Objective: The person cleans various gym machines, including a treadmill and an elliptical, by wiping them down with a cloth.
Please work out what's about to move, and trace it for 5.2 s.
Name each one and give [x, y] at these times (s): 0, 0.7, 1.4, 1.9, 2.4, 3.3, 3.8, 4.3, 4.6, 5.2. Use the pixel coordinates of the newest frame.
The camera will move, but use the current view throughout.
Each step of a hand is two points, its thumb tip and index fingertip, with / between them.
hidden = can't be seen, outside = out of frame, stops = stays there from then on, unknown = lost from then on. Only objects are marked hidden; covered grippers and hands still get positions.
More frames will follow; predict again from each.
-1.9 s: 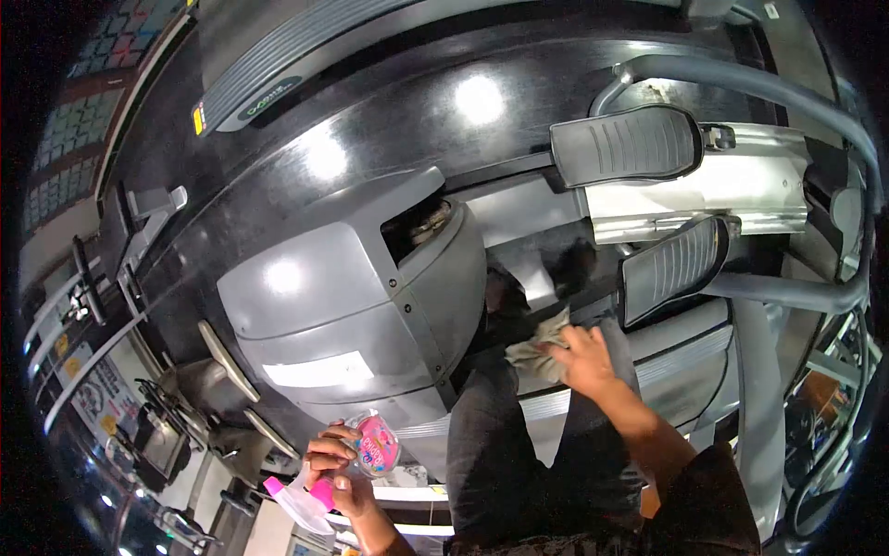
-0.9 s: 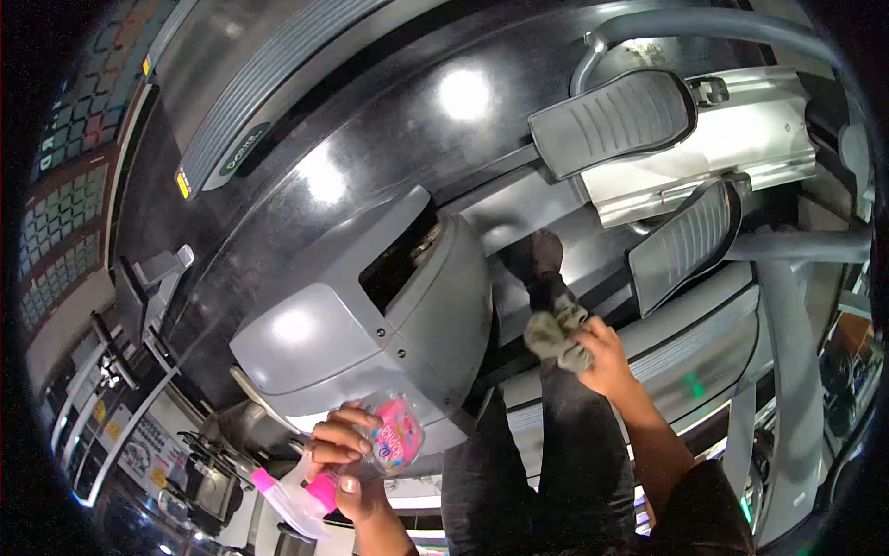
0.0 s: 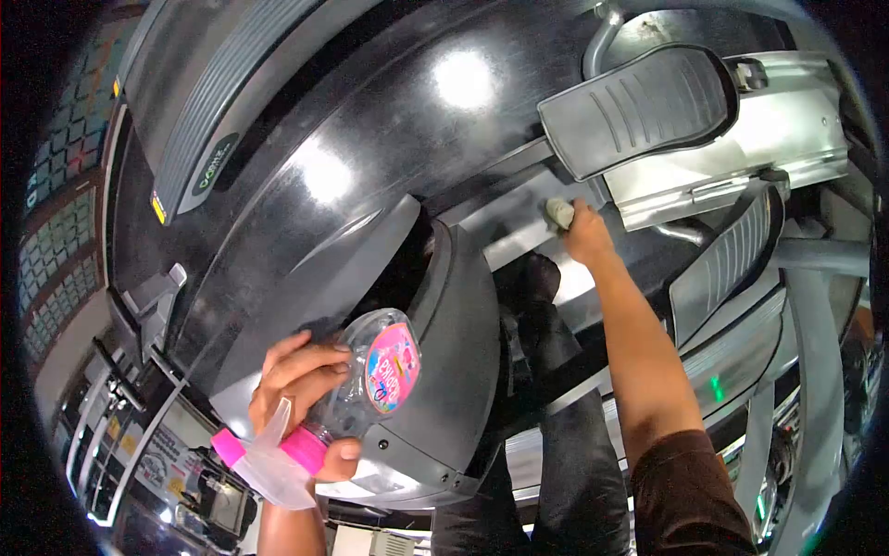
clear spray bottle with pink nozzle: [333, 413] [333, 361] [338, 359] [345, 356] [349, 347] [348, 354] [350, 359] stops
beige cleaning cloth: [560, 214] [497, 221] [517, 210] [490, 209] [485, 216] [482, 219] [534, 196] [570, 207] [529, 262] [525, 261]
left hand: [366, 459]/[338, 377] [374, 367]/[333, 337] [376, 360]/[339, 332] [380, 360]/[344, 332] [380, 360]/[348, 331] [377, 362]/[349, 331] [376, 362]/[349, 334] [374, 360]/[351, 332] [370, 360]/[348, 332] [363, 369]/[342, 331]
right hand: [565, 229]/[571, 204] [509, 234]/[508, 220] [528, 222]/[528, 200] [487, 220]/[479, 208] [481, 221]/[478, 209] [491, 230]/[478, 221] [524, 232]/[516, 207] [547, 228]/[559, 204] [533, 254]/[537, 245] [523, 261]/[533, 252]

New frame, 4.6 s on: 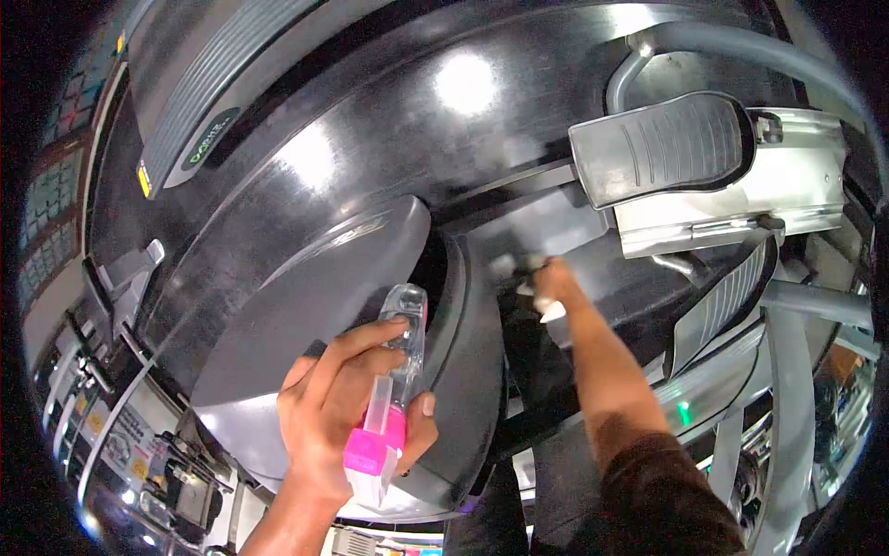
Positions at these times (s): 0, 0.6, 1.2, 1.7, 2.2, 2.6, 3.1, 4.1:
beige cleaning cloth: [529, 279] [525, 278] [534, 282] [557, 231] [518, 293] [507, 322] [479, 480] [483, 287]
right hand: [534, 272]/[538, 264] [524, 278]/[533, 269] [530, 278]/[536, 269] [536, 251]/[550, 224] [512, 289]/[515, 283] [498, 319]/[494, 310] [473, 520]/[463, 498] [471, 292]/[477, 283]

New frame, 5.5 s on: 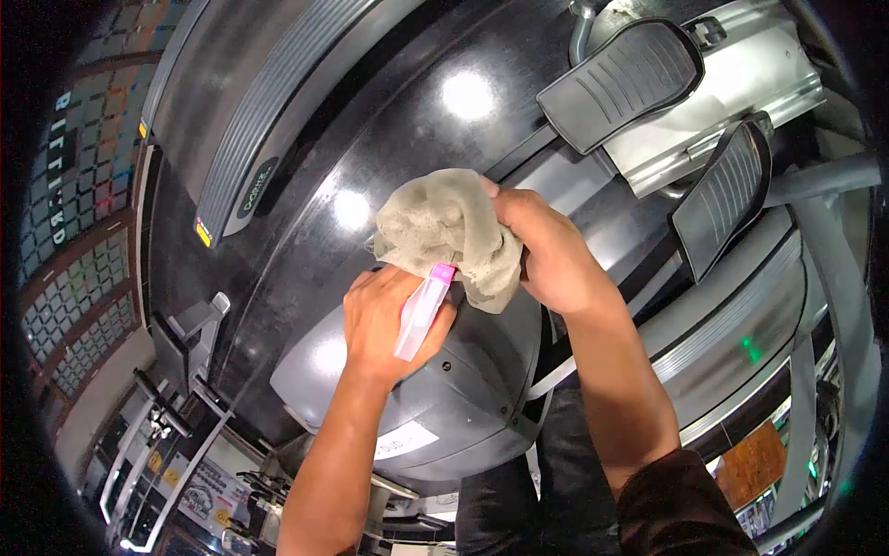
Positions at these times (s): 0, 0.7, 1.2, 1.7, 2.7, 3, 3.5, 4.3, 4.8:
clear spray bottle with pink nozzle: [422, 309] [433, 304] [429, 299] [428, 291] [426, 288] [425, 289] [418, 284] stops
beige cleaning cloth: [447, 234] [467, 223] [486, 187] [496, 255] [490, 341] [509, 239] [514, 253] [504, 241] [530, 250]
left hand: [439, 304]/[440, 283] [442, 305]/[441, 276] [445, 296]/[437, 258] [438, 288]/[437, 258] [437, 282]/[434, 250] [440, 282]/[435, 254] [437, 282]/[429, 252] [437, 280]/[424, 249] [443, 281]/[434, 260]
right hand: [476, 183]/[429, 224] [500, 176]/[449, 210] [508, 144]/[474, 170] [496, 266]/[507, 251] [482, 348]/[502, 347] [505, 244]/[523, 245] [512, 256]/[521, 257] [504, 245]/[512, 239] [534, 231]/[537, 225]

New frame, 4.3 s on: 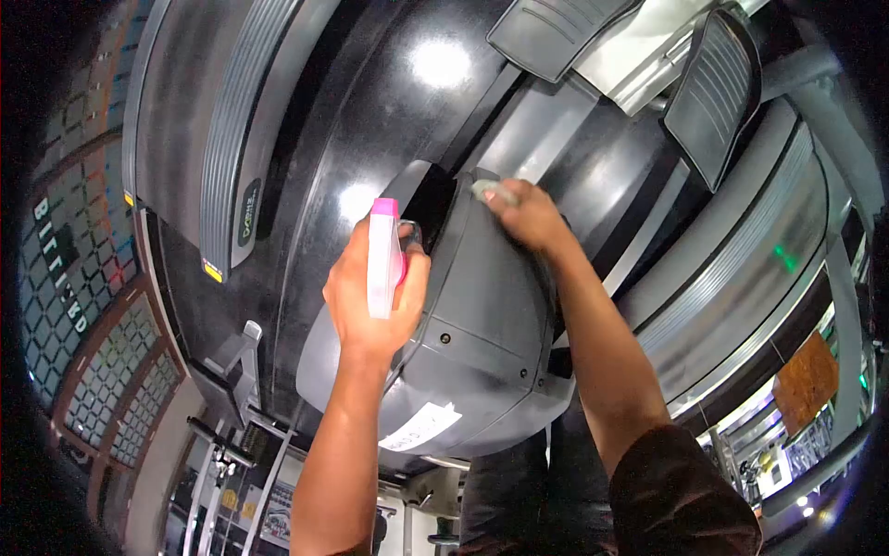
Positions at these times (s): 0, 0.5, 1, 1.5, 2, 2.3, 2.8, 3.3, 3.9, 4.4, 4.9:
clear spray bottle with pink nozzle: [389, 257] [389, 252] [389, 250] [387, 247] [389, 246] [387, 246] [388, 243] [379, 241] [376, 238] stops
beige cleaning cloth: [490, 192] [513, 193] [466, 312] [470, 174] [537, 293] [500, 191] [525, 450] [517, 429] [652, 255] [600, 306] [605, 330]
right hand: [489, 196]/[499, 187] [510, 171]/[514, 164] [470, 329]/[473, 310] [464, 178]/[479, 180] [535, 282]/[532, 281] [499, 198]/[513, 199] [531, 470]/[522, 445] [520, 446]/[505, 433] [646, 274]/[650, 239] [594, 314]/[592, 288] [601, 354]/[595, 330]

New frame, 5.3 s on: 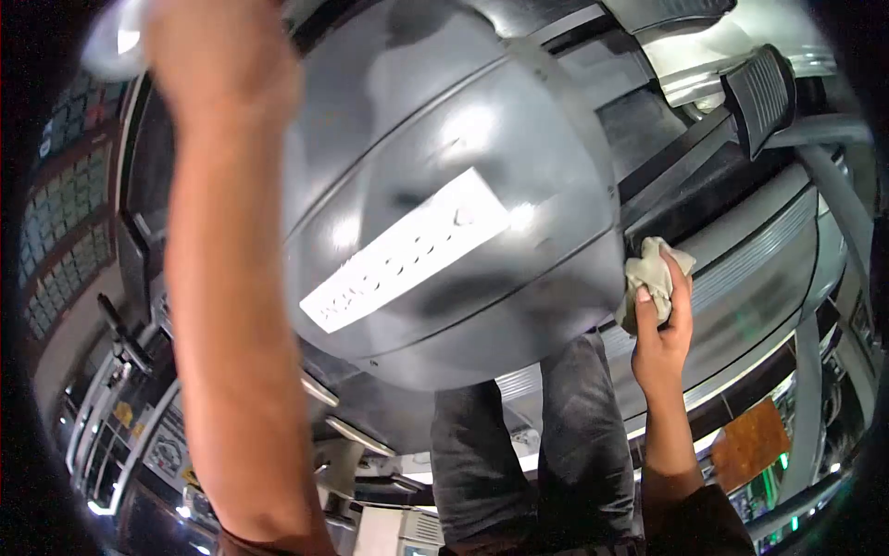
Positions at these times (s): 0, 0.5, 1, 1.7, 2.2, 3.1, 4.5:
clear spray bottle with pink nozzle: [122, 35] [267, 415] [312, 442] [333, 440] [369, 442] [413, 419] [416, 408]
beige cleaning cloth: [653, 282] [476, 358] [529, 322] [402, 363] [351, 378] [367, 278] [344, 324]
left hand: outside [247, 424]/[247, 417] [306, 444]/[305, 437] [333, 441]/[326, 435] [371, 440]/[368, 437] [416, 423]/[411, 415] [415, 408]/[416, 403]
right hand: [642, 289]/[656, 252] [436, 360]/[440, 323] [509, 334]/[532, 312] [402, 374]/[397, 352] [366, 401]/[357, 388] [375, 300]/[378, 292] [353, 339]/[357, 333]

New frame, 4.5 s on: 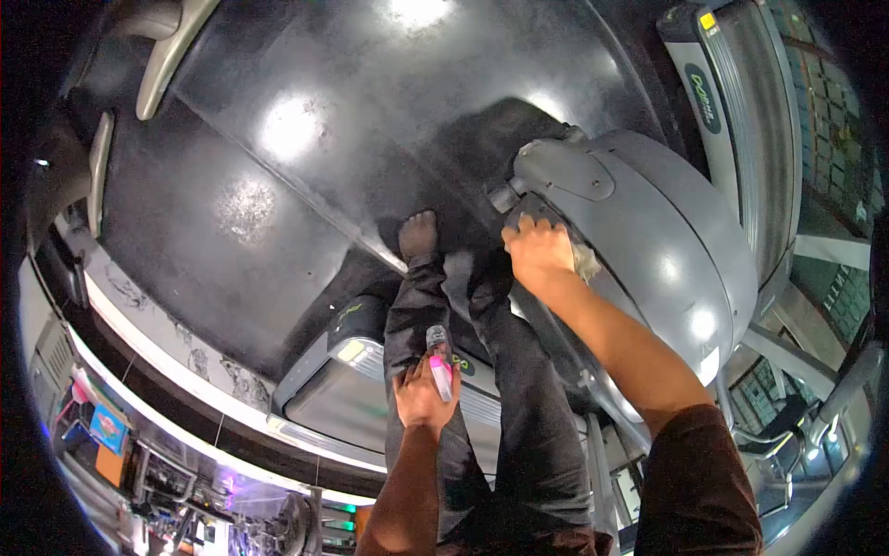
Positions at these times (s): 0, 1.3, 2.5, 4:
clear spray bottle with pink nozzle: [439, 361] [459, 360] [413, 347] [423, 350]
beige cleaning cloth: [575, 256] [696, 313] [566, 148] [567, 150]
left hand: [456, 368]/[437, 354] [474, 369]/[451, 352] [428, 354]/[410, 342] [435, 361]/[419, 341]
right hand: [518, 244]/[516, 239] [676, 338]/[681, 317] [534, 146]/[535, 145] [530, 148]/[535, 149]

